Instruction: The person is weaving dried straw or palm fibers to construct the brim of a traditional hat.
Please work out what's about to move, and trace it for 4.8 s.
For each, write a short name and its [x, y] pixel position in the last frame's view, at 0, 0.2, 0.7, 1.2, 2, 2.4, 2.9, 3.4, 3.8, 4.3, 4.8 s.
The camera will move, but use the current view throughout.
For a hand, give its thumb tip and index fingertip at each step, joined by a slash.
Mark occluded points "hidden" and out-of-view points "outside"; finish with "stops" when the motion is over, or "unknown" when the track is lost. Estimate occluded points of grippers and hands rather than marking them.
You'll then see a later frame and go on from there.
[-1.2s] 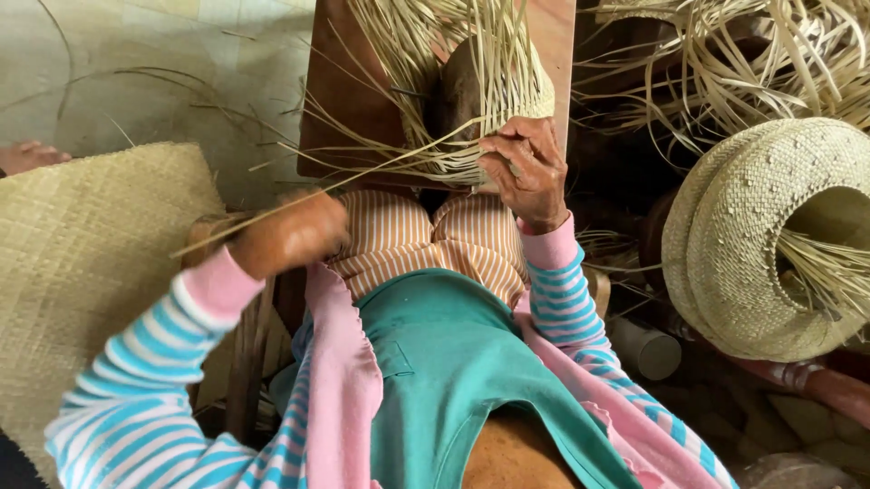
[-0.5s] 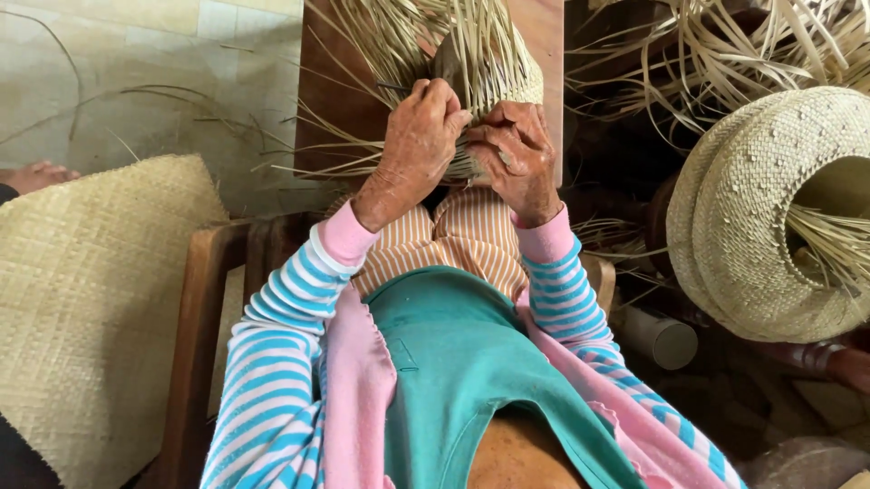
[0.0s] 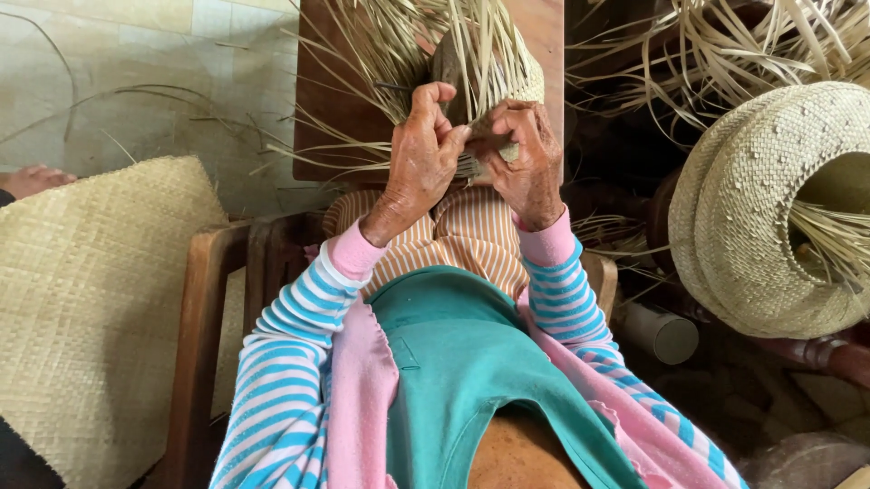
partly woven straw hat with loose fibers: [487, 87] [484, 88] [478, 95] [455, 104] [469, 99] [468, 99] [467, 98] stops
left hand: [462, 128]/[450, 95] [467, 129]/[462, 89] [467, 130]/[471, 78] [462, 134]/[467, 87] [466, 129]/[469, 115] [464, 131]/[469, 119] [481, 125]/[454, 79] [478, 126]/[474, 36] [469, 116]/[453, 51] [485, 108]/[473, 88] [484, 113]/[479, 108]
right hand: [482, 136]/[497, 135] [467, 141]/[495, 124] [458, 146]/[487, 104] [447, 127]/[462, 117] [459, 141]/[455, 143] [466, 117]/[472, 124] [476, 114]/[482, 120] [494, 121]/[501, 85] [492, 115]/[505, 78] [476, 108]/[482, 94] [481, 128]/[489, 116]

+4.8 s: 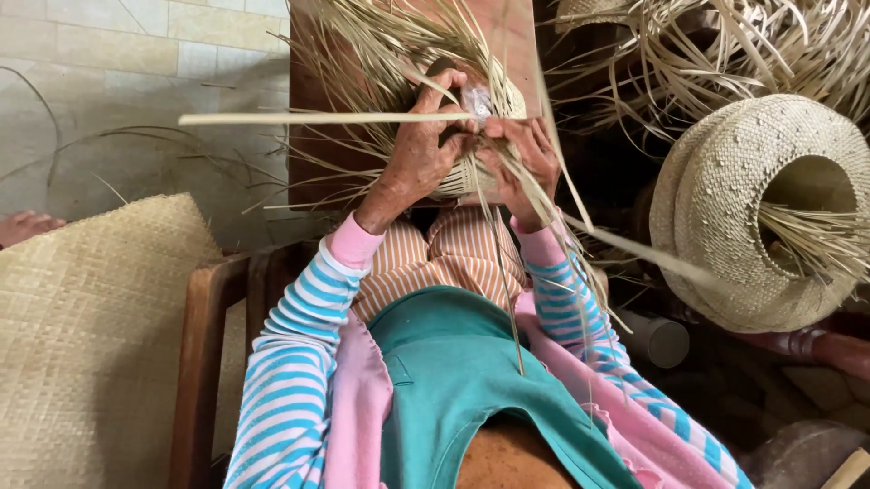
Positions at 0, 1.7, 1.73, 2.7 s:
left hand: [479, 133]/[474, 129] [476, 112]/[486, 106] [478, 110]/[484, 101] [497, 105]/[480, 89]
right hand: [481, 146]/[487, 135] [542, 106]/[508, 112] [545, 117]/[509, 112] [507, 102]/[509, 108]

